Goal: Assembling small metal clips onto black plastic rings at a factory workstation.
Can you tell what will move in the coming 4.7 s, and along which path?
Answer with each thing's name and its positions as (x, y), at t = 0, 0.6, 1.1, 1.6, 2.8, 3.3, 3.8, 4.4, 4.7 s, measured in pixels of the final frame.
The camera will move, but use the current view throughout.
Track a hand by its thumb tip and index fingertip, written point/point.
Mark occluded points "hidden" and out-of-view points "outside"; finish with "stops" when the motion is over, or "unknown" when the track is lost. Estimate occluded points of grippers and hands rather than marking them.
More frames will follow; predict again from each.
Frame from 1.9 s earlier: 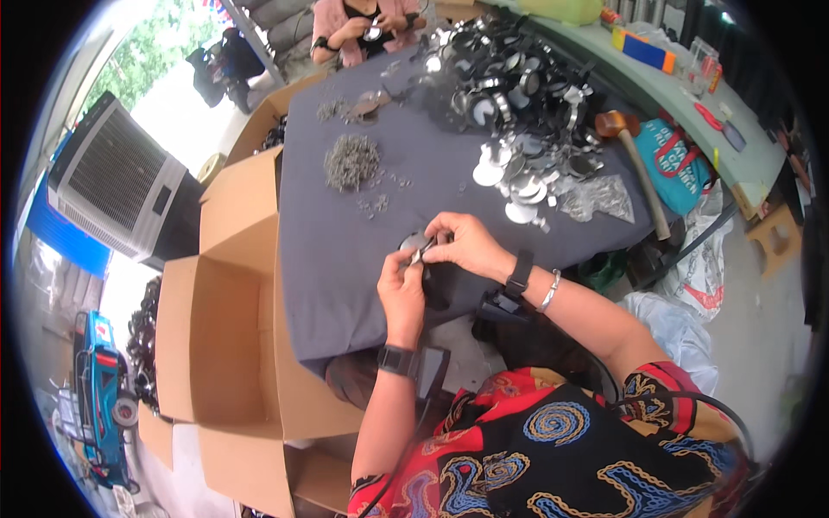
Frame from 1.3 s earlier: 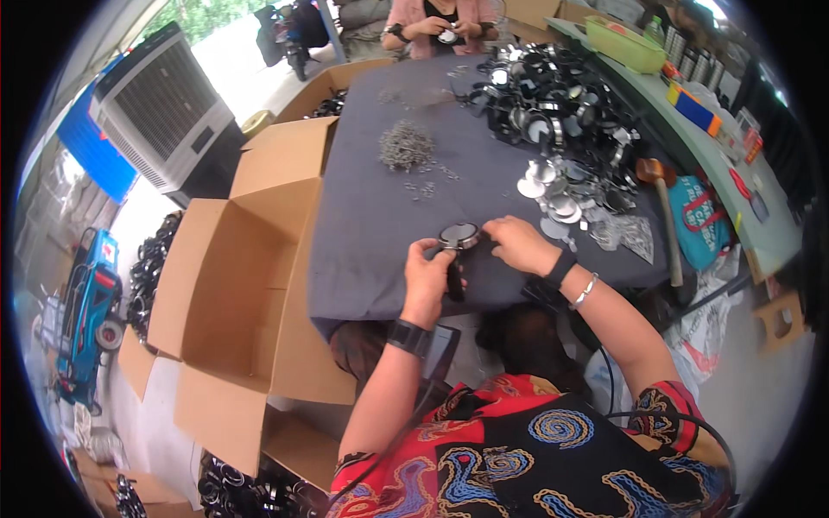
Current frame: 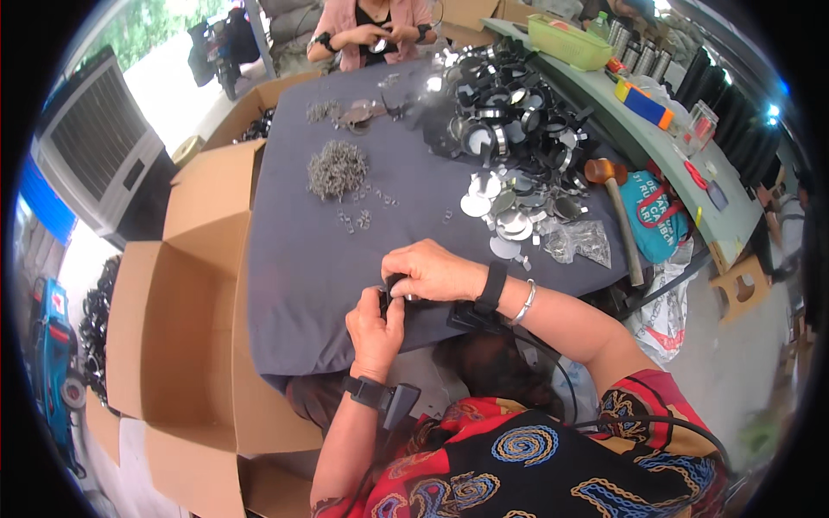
black plastic ring with handle and metal lid: (394, 287) (406, 249) (545, 117) hidden hidden hidden hidden hidden hidden
wooden-handled mallet: (619, 211) (619, 211) (619, 211) (619, 211) (630, 196) (627, 208) (630, 215) stops
left hand: (395, 296)/(384, 295) (381, 292)/(381, 282) (387, 294)/(386, 288) (384, 295)/(383, 288) (384, 298)/(383, 291) (385, 296)/(384, 288) (292, 364)/(296, 368) outside outside
right hand: (396, 289)/(396, 279) (417, 254)/(414, 252) (547, 118)/(551, 113) (585, 191)/(586, 185) (620, 212)/(630, 216) (619, 228)/(629, 230) (512, 229)/(504, 231) (401, 299)/(402, 298) (400, 298)/(399, 296)

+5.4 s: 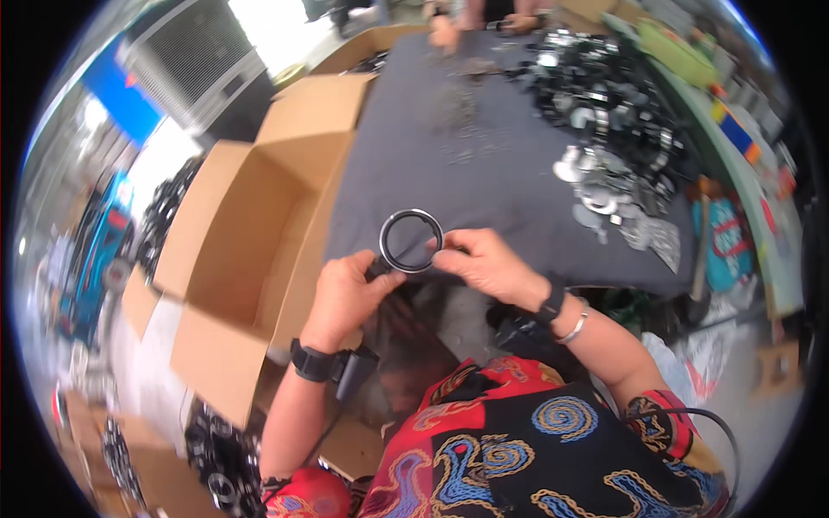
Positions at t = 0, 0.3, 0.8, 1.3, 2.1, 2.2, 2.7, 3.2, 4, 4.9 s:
black plastic ring with handle and steel band: (411, 241) (498, 200) (487, 197) (488, 198) (486, 202) (487, 202) (489, 201) (485, 202) (483, 207) (483, 200)
round metal lid with tab: hidden (595, 214) (593, 212) (592, 211) (572, 245) (570, 244) (554, 217) (521, 217) (480, 185) (482, 185)
left hand: (398, 276)/(375, 279) (470, 264)/(455, 254) (491, 230)/(477, 198) (494, 227)/(484, 199) (494, 231)/(484, 202) (494, 231)/(485, 201) (498, 231)/(487, 200) (494, 231)/(480, 196) (500, 231)/(480, 189) (491, 222)/(492, 202)
right hand: (434, 255)/(428, 250) (514, 196)/(503, 211) (540, 178)/(540, 176) (605, 233)/(600, 218) (590, 249)/(595, 239) (589, 248)/(592, 234) (575, 237)/(580, 226) (531, 240)/(533, 236) (502, 212)/(505, 206) (500, 215)/(502, 210)

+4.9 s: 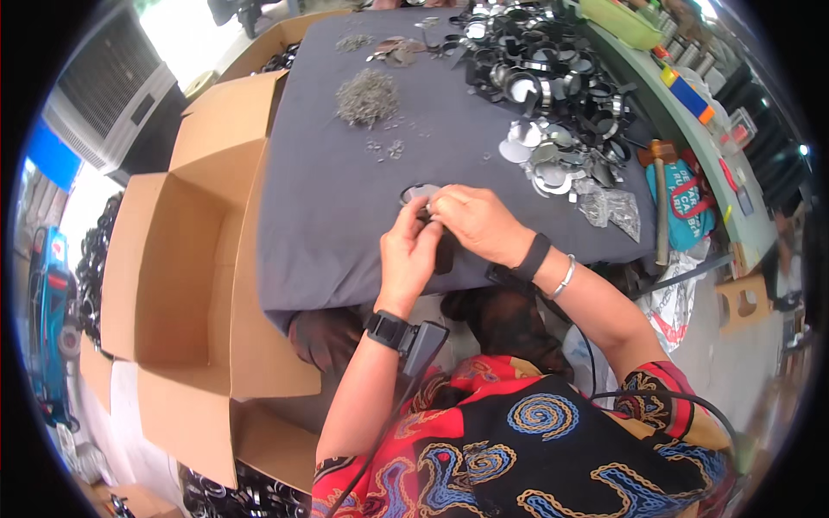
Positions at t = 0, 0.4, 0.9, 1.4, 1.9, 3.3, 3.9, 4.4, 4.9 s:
thin metal pin: hidden hidden hidden hidden hidden hidden (564, 182) (438, 202) (430, 212)
small wire spring clip: (487, 157) (479, 167) (470, 180) (468, 200) (436, 214) hidden hidden hidden hidden
right hand: (442, 217)/(444, 211) (478, 149)/(477, 144) (475, 185)/(472, 180) (472, 202)/(472, 197) (445, 214)/(447, 211) (575, 203)/(574, 201) (568, 203)/(570, 198) (446, 200)/(442, 204) (440, 208)/(437, 212)

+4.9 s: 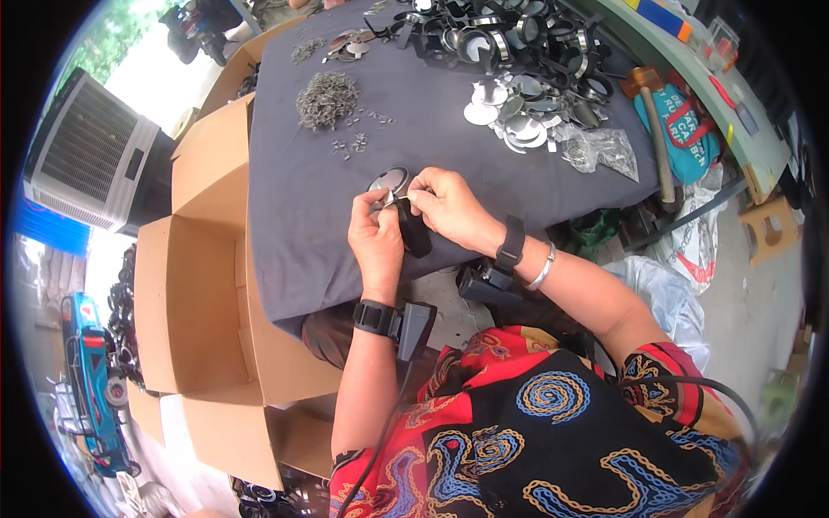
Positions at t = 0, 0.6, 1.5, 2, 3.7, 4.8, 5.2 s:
black plastic ring with handle and steel band: (390, 186) (393, 185) (401, 188) (401, 192) (418, 174) hidden hidden
round metal lid with tab: (389, 183) (391, 181) (399, 183) (400, 186) (415, 171) hidden hidden
left hand: (387, 210)/(387, 196) (387, 207)/(389, 194) (399, 202)/(401, 192) (396, 205)/(389, 195) (401, 218)/(397, 207) (327, 501)/(333, 508) (344, 483)/(338, 495)
right hand: (412, 191)/(410, 195) (410, 184)/(412, 188) (414, 195)/(425, 187) (469, 192)/(461, 187) (432, 172)/(428, 172) (452, 160)/(450, 158) (451, 166)/(450, 165)

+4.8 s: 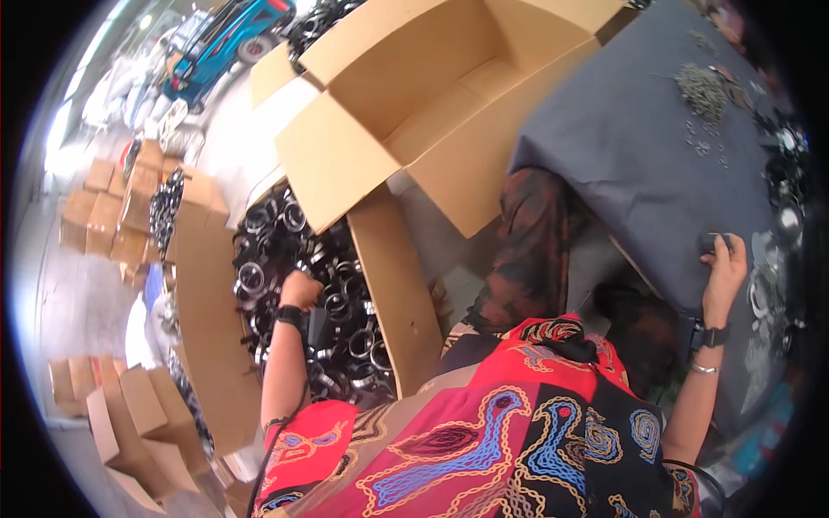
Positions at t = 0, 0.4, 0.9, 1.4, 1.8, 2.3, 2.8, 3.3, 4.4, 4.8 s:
black plastic ring with handle and steel band: hidden (343, 278) (313, 224) (711, 212) (711, 197) (704, 215) (696, 203) stops
left hand: (321, 284)/(316, 294) (349, 289)/(330, 290) (292, 210)/(295, 209) (678, 173)/(664, 199) (677, 192)/(679, 232) (697, 247)/(701, 206) (683, 229)/(692, 203) stops
right hand: (720, 236)/(719, 233) (718, 239)/(718, 238) (714, 234)/(715, 228) (679, 233)/(672, 224) (701, 235)/(698, 221) (703, 224)/(700, 228) (727, 199)/(726, 194) (763, 286)/(763, 276) (753, 245)/(753, 248) (741, 233)/(745, 233)

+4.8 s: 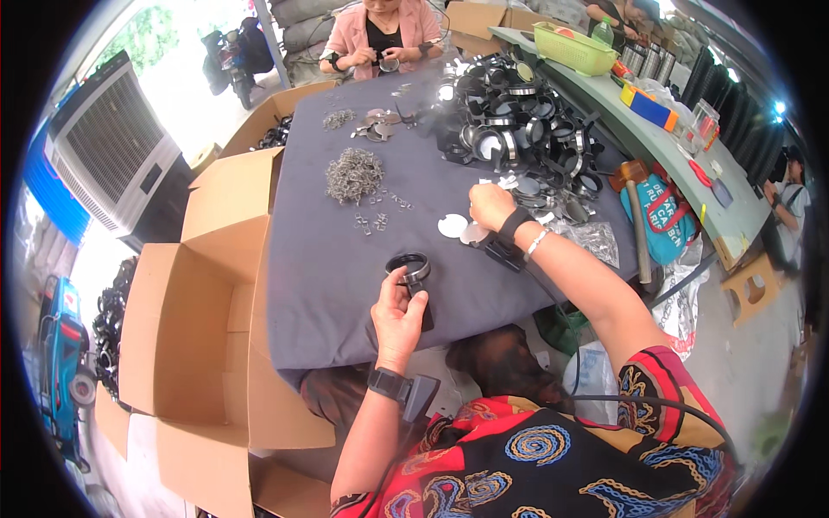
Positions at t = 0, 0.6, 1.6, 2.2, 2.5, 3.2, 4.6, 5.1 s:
round metal lid with tab: hidden (458, 256) (403, 259) stops
small wire spring clip: hidden hidden hidden hidden (410, 202) (419, 223) (410, 277) hidden
left hand: (421, 294)/(406, 269) (421, 290)/(405, 266) (426, 292)/(387, 255) (406, 283)/(408, 270) (408, 284)/(407, 272) (409, 283)/(407, 272) (403, 285)/(402, 273) (395, 284)/(396, 269)
right hand: (475, 210)/(478, 205) (491, 258)/(490, 257) (426, 275)/(421, 267) (419, 274)/(421, 269) (417, 200)/(410, 195) (423, 223)/(421, 220) (422, 282)/(421, 276) (560, 244)/(561, 245)

